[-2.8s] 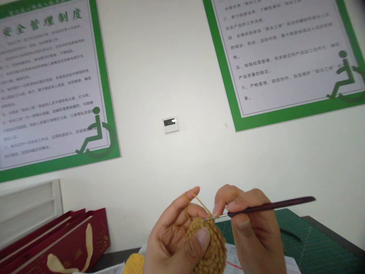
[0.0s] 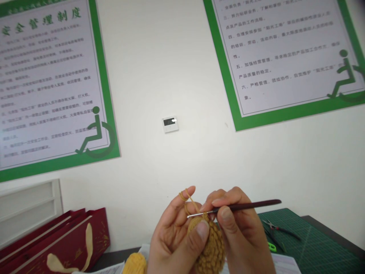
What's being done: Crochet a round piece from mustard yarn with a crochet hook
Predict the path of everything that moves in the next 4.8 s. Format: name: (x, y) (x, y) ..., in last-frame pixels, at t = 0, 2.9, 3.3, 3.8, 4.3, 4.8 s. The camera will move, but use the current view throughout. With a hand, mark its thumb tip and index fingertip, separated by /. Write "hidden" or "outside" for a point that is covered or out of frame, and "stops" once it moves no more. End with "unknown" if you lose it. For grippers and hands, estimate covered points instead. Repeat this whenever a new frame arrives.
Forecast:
crochet hook with maroon handle: (235, 207) (225, 204) (231, 199) (224, 202) (235, 198) (268, 209)
round mustard crochet piece: (206, 245) (199, 246) (206, 253) (204, 253) (205, 251) (201, 250)
left hand: (205, 221)/(191, 189) (209, 222)/(185, 183) (210, 239)/(198, 185) (215, 238)/(208, 200) (215, 233)/(202, 190) (210, 227)/(191, 183)
right hand: (224, 207)/(218, 211) (222, 203)/(213, 215) (234, 193)/(223, 207) (225, 188)/(220, 210) (233, 187)/(226, 210) (251, 204)/(240, 219)

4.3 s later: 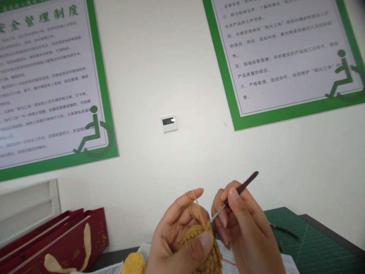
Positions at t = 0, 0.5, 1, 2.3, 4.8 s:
crochet hook with maroon handle: (233, 198) (265, 209) (268, 209) (255, 203) (237, 190)
round mustard crochet piece: (202, 251) (198, 250) (199, 251) (198, 248) (204, 242)
left hand: (212, 233)/(200, 190) (207, 226)/(189, 182) (208, 226)/(184, 179) (211, 224)/(179, 179) (215, 221)/(195, 187)
right hand: (230, 187)/(224, 210) (248, 204)/(237, 219) (247, 208)/(237, 217) (234, 206)/(228, 215) (226, 189)/(229, 209)

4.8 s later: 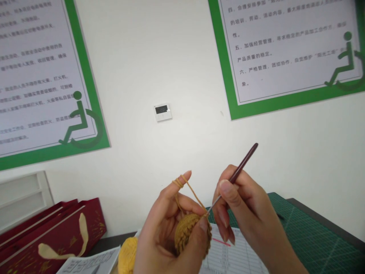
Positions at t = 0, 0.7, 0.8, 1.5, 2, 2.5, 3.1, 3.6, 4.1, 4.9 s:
crochet hook with maroon handle: (232, 179) (218, 187) (220, 188) (228, 180) (251, 182) (256, 184) (266, 212) (228, 239) (241, 233) (238, 187)
round mustard crochet piece: (193, 236) (197, 238) (196, 237) (193, 241) (193, 241) (193, 241) (194, 242) (186, 234) (182, 226) (176, 232)
left hand: (206, 213)/(186, 177) (203, 213)/(172, 169) (204, 213)/(169, 169) (197, 220)/(177, 172) (197, 224)/(181, 174) (198, 222)/(182, 175) (199, 227)/(180, 176) (193, 213)/(176, 173) (190, 209)/(160, 170) (187, 207)/(171, 171)
right hand: (220, 179)/(222, 199) (209, 191)/(207, 198) (208, 195)/(206, 196) (224, 181)/(216, 189) (238, 190)/(227, 195) (239, 192)/(229, 197) (223, 213)/(210, 219) (204, 222)/(200, 225) (205, 211)/(198, 209) (224, 186)/(211, 195)

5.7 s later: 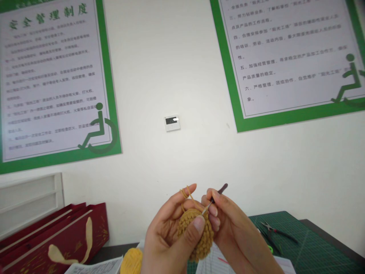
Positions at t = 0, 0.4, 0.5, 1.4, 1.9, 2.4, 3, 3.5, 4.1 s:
crochet hook with maroon handle: (214, 199) (208, 203) (209, 202) (226, 197) (216, 201) (219, 204) (221, 200) (227, 201) (221, 200)
round mustard crochet piece: (195, 234) (190, 236) (189, 236) (192, 237) (193, 236) (191, 236) (197, 248) (200, 255) (200, 251)
left hand: (208, 217)/(195, 188) (203, 213)/(188, 188) (202, 213)/(188, 187) (203, 212)/(189, 189) (206, 212)/(195, 188) (202, 210)/(180, 182) (209, 221)/(176, 176) (212, 242)/(188, 177) (213, 231)/(197, 184)
right hand: (213, 190)/(212, 211) (208, 194)/(206, 209) (208, 193)/(204, 208) (219, 188)/(215, 207) (212, 191)/(209, 208) (212, 197)/(213, 212) (216, 197)/(211, 208) (227, 196)/(219, 210) (219, 189)/(218, 217)

